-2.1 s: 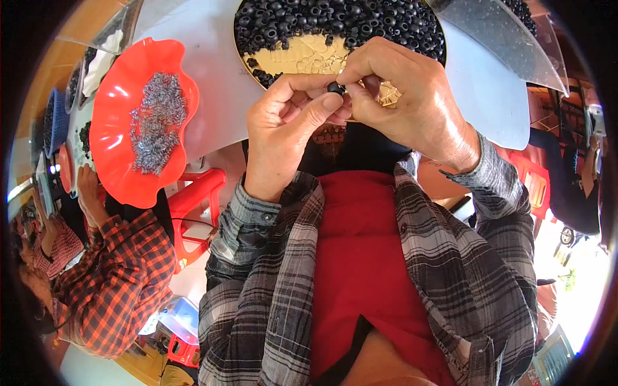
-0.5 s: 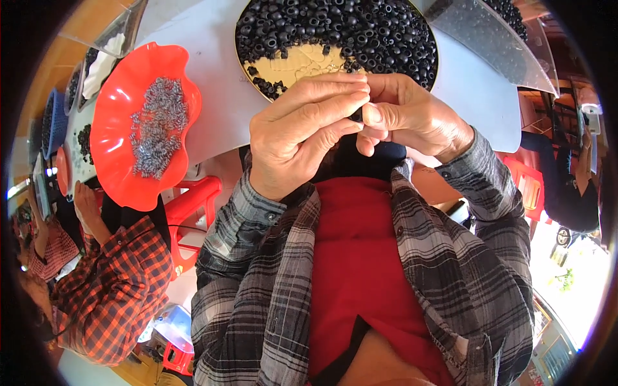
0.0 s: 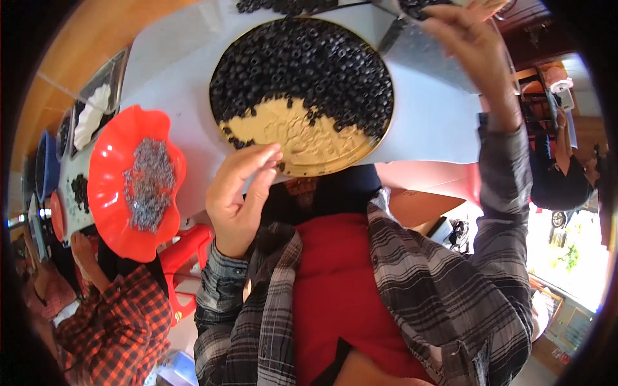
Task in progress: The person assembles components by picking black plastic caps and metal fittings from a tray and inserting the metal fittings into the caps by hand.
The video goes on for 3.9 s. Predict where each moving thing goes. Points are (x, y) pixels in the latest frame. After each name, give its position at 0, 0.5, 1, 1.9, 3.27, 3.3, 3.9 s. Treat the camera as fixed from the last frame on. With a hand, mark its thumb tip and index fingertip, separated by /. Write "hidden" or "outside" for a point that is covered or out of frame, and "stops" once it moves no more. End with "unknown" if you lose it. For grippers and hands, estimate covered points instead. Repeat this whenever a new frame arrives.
left hand: (270, 171)/(271, 149) (248, 177)/(248, 155) unknown
right hand: (433, 29)/(429, 16) (341, 116)/(334, 107) (290, 149)/(288, 145) (302, 92)/(296, 82) (297, 155)/(282, 139) (298, 156)/(283, 141) (287, 147)/(277, 135)

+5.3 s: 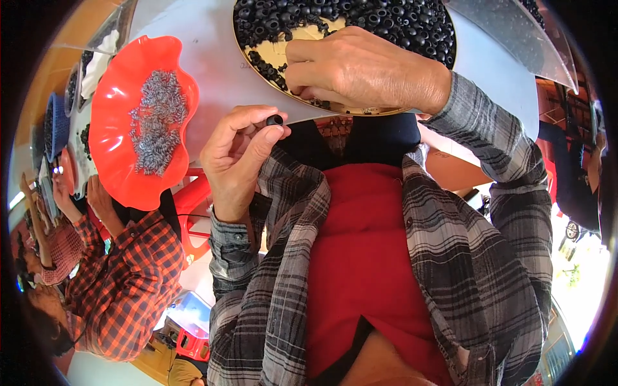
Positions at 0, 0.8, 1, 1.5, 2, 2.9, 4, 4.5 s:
black plastic cap: (274, 122) (276, 121) (279, 116) (329, 87) (368, 80) (359, 68) (291, 109) (289, 110)
small metal spring fitting: hidden hidden hidden (333, 82) (374, 74) (367, 61) (293, 108) (292, 109)
small black plastic insert: (329, 108) (329, 108) (329, 108) (329, 108) (329, 108) (329, 108) (329, 108) (344, 110)
left hand: (275, 131)/(271, 110) (279, 130)/(273, 108) (281, 125)/(275, 101) (324, 93)/(322, 73) (366, 90)/(367, 68) (352, 76)/(356, 54) (282, 118)/(290, 92) (280, 118)/(287, 92)
right hand: (310, 89)/(308, 79) (325, 97)/(320, 91) (329, 91)/(326, 80) (354, 84)/(351, 62) (388, 83)/(386, 66) (381, 61)/(376, 50) (391, 40)/(384, 30) (360, 105)/(347, 95)

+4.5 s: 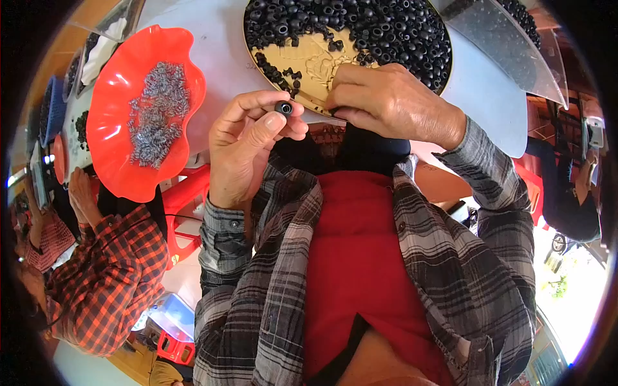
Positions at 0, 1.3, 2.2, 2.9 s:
black plastic cap: (283, 109) (334, 84) (342, 80) (342, 79)
small metal spring fitting: (286, 108) (337, 85) (345, 81) hidden
small black plastic insert: (333, 111) (357, 61) (365, 60) (351, 77)
left hand: (274, 116)/(283, 93) (328, 92)/(331, 68) (333, 88)/(339, 65) (340, 89)/(339, 68)
right hand: (348, 111)/(336, 101) (358, 75)/(353, 56) (372, 68)/(366, 49) (362, 80)/(361, 68)

